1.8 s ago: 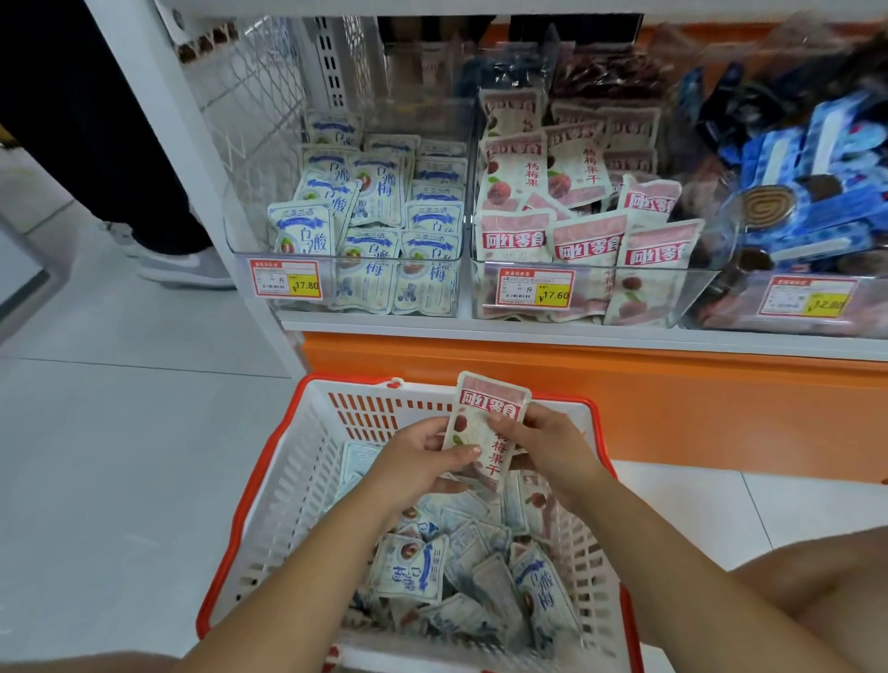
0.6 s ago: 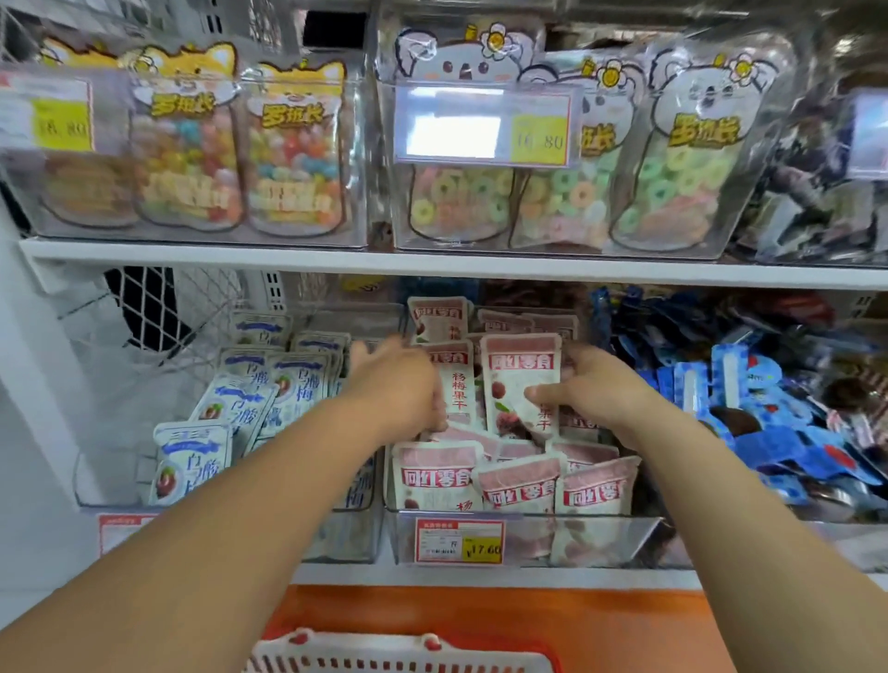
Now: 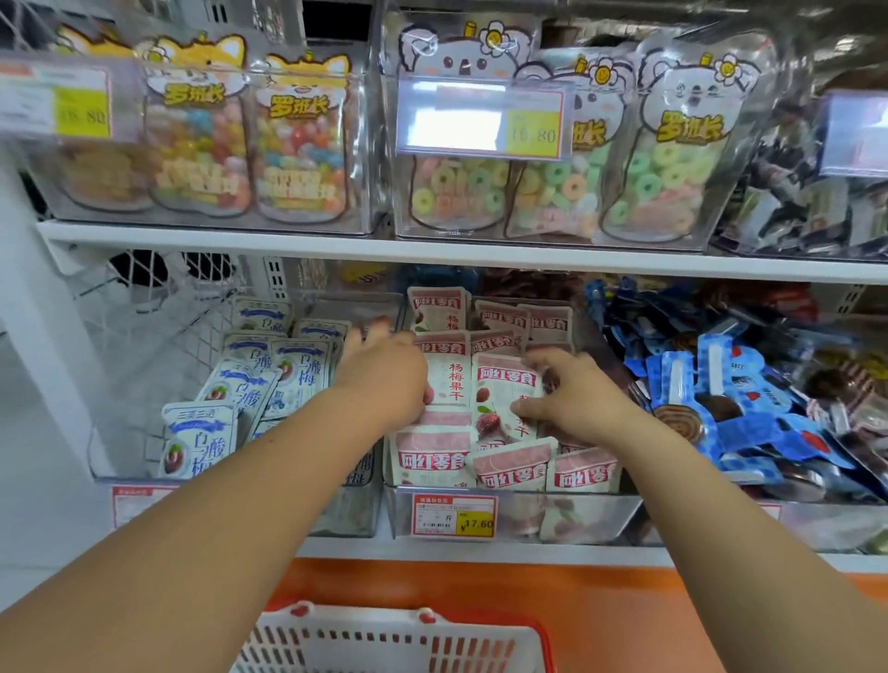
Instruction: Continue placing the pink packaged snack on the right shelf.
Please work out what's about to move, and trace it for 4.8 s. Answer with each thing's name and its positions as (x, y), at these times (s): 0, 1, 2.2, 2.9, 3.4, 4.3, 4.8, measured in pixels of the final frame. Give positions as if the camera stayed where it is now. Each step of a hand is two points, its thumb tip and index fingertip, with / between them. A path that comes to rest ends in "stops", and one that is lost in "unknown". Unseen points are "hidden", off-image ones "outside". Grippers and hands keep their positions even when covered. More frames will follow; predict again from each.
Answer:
pink bayberry snack packet: hidden hidden outside (376, 662) (583, 332) (547, 333) (544, 353)
left hand: (436, 398)/(423, 382) outside outside (364, 655)/(384, 618) (447, 386)/(458, 343) (494, 379)/(494, 329) outside/(333, 640)
right hand: (514, 408)/(525, 354) outside outside (398, 670)/(385, 652) (581, 336)/(601, 321) (574, 333)/(563, 311) (421, 649)/(409, 625)

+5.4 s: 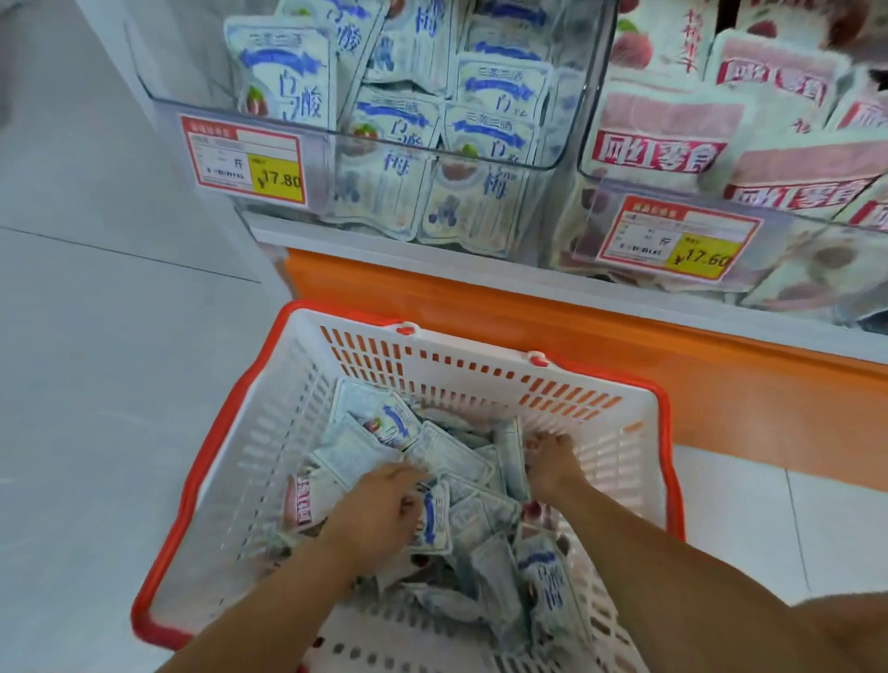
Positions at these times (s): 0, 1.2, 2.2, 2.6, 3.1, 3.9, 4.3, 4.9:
pink bayberry snack packet: hidden (507, 474) (502, 456) (479, 456) (664, 351) (869, 22) (860, 20) (862, 24)
left hand: (419, 494)/(428, 464) (507, 482)/(506, 473) (471, 432)/(500, 426) (488, 421)/(515, 427) (717, 276)/(689, 237) (810, 112)/(811, 16) (827, 92)/outside (473, 421)/(488, 389)
right hand: (520, 469)/(535, 442) (525, 476)/(519, 465) (548, 452)/(530, 433) (483, 501)/(479, 483) (728, 321)/(747, 341) outside (873, 56)/outside (539, 436)/(516, 420)

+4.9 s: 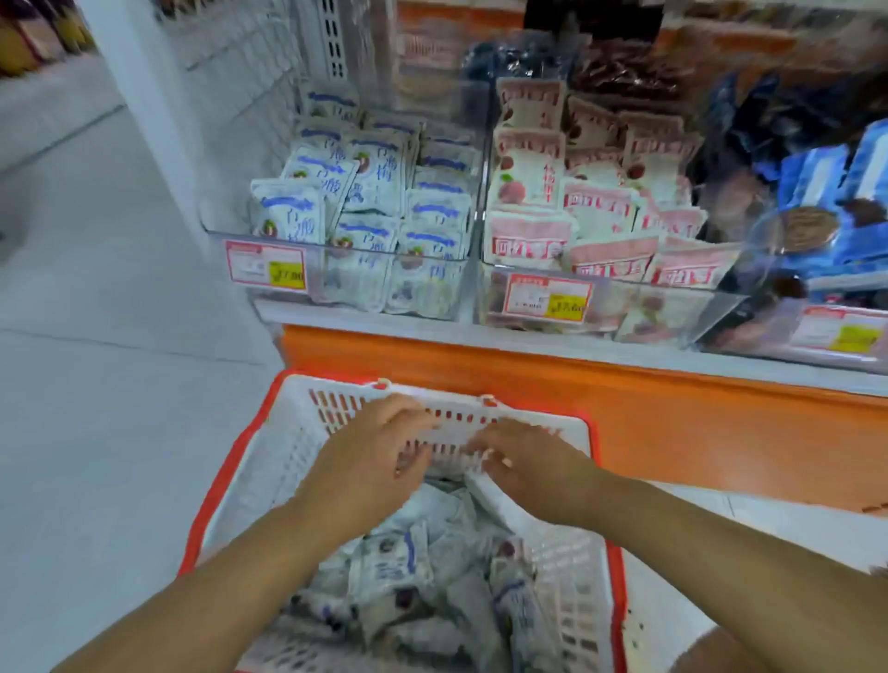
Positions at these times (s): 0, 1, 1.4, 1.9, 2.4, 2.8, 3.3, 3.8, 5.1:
pink bayberry snack packet: hidden (475, 525) (462, 484) (465, 452) (498, 434) (632, 310) (688, 136) (648, 213) hidden
left hand: (428, 448)/(440, 425) (440, 532)/(436, 493) (447, 484)/(452, 479) (453, 472)/(452, 428) (496, 440)/(498, 430) (619, 284)/(633, 274) (647, 218)/(639, 221) (635, 235)/(637, 228) (558, 127)/(565, 100)
right hand: (485, 461)/(468, 453) (472, 483)/(489, 487) (489, 438)/(489, 448) (523, 421)/(499, 416) (532, 428)/(521, 409) (689, 284)/(692, 229) (709, 113)/(717, 77) (667, 217)/(653, 191) (629, 162)/(629, 158)

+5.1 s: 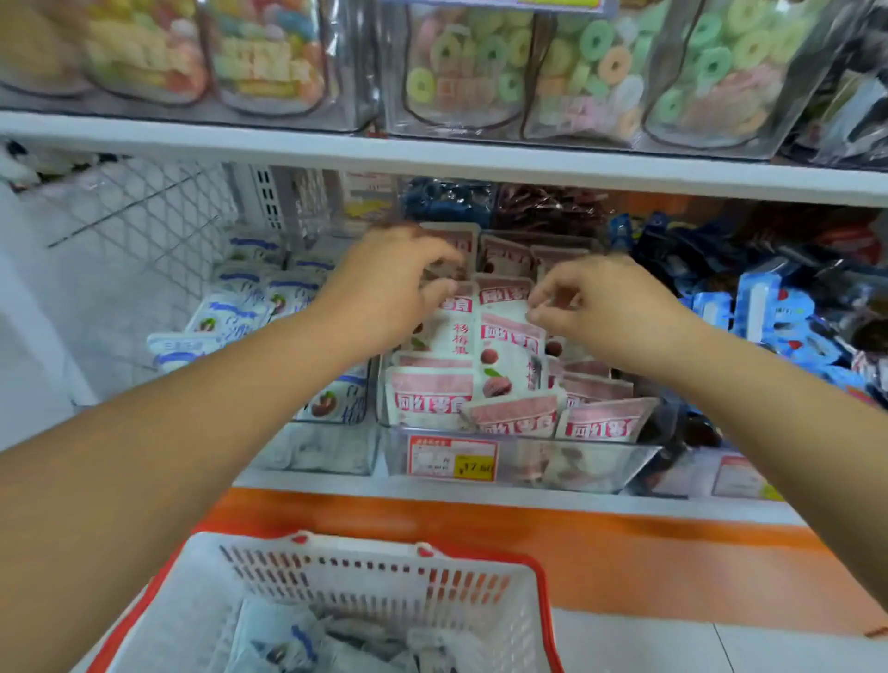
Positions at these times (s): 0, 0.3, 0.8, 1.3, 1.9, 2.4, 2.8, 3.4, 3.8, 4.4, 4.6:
pink bayberry snack packet: outside outside outside outside outside outside (433, 659) (527, 351) (519, 367) (511, 372) (508, 375)
left hand: (453, 277)/(461, 250) (298, 567)/(320, 542) outside outside outside outside/(327, 658) (420, 595)/(436, 567) (479, 341)/(481, 327) (480, 314)/(475, 296) (460, 315)/(477, 271) (352, 419)/(375, 391)
right hand: (528, 307)/(529, 301) (357, 566)/(346, 559) outside outside outside outside/(360, 644) (448, 645)/(447, 567) (529, 359)/(547, 316) (510, 364)/(525, 320) (514, 364)/(549, 345) (532, 323)/(540, 318)

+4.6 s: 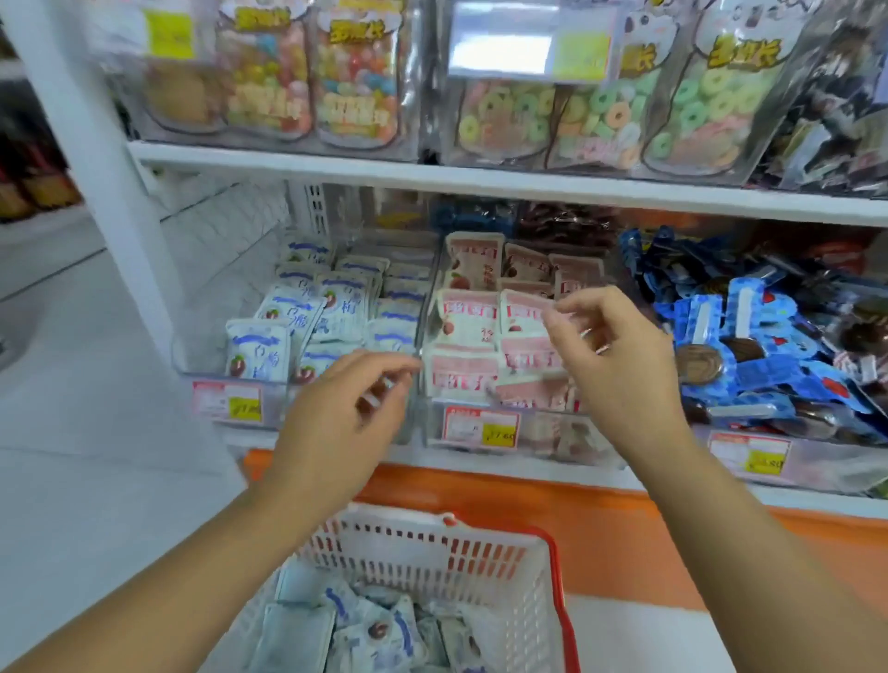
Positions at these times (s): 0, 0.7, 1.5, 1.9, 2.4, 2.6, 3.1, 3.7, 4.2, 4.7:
pink bayberry snack packet: hidden outside (338, 629) outside (512, 511) (659, 331) (610, 289) (590, 332) stops
left hand: (406, 383)/(425, 361) outside (322, 610)/(346, 608) (352, 636)/(390, 634) (506, 490)/(516, 452) (551, 334)/(564, 313) (583, 375)/(572, 369) (580, 360)/(570, 362) (580, 361)/(565, 356) (432, 397)/(446, 397)
right hand: (549, 311)/(555, 307) outside (348, 650)/(344, 641) (403, 625)/(392, 611) (517, 511)/(510, 451) (652, 343)/(659, 303) (607, 285)/(617, 249) (600, 349)/(621, 341) (595, 323)/(590, 302) (514, 401)/(498, 398)

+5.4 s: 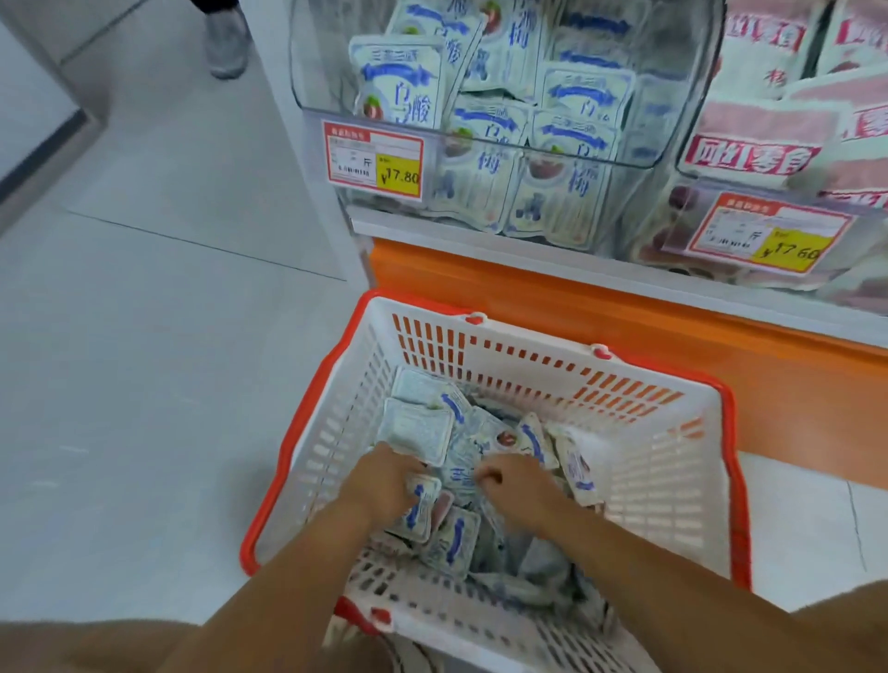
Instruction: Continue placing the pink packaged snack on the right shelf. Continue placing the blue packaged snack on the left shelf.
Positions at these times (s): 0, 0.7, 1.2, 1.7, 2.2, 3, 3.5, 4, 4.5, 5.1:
pink bayberry snack packet: hidden (454, 432) (512, 399) (500, 373) (558, 304) outside outside outside stops
left hand: (409, 498)/(415, 479) (416, 447)/(409, 438) (495, 413)/(498, 386) (510, 375)/(533, 361) (551, 297)/(568, 272) (708, 22)/(688, 32) (692, 32)/(696, 30) outside (441, 488)/(445, 448) (468, 461)/(447, 411)
right hand: (492, 475)/(478, 477) (481, 440)/(487, 444) (542, 416)/(526, 397) (576, 389)/(562, 369) (582, 309)/(559, 294) outside outside outside (529, 467)/(519, 447) (492, 414)/(507, 425)

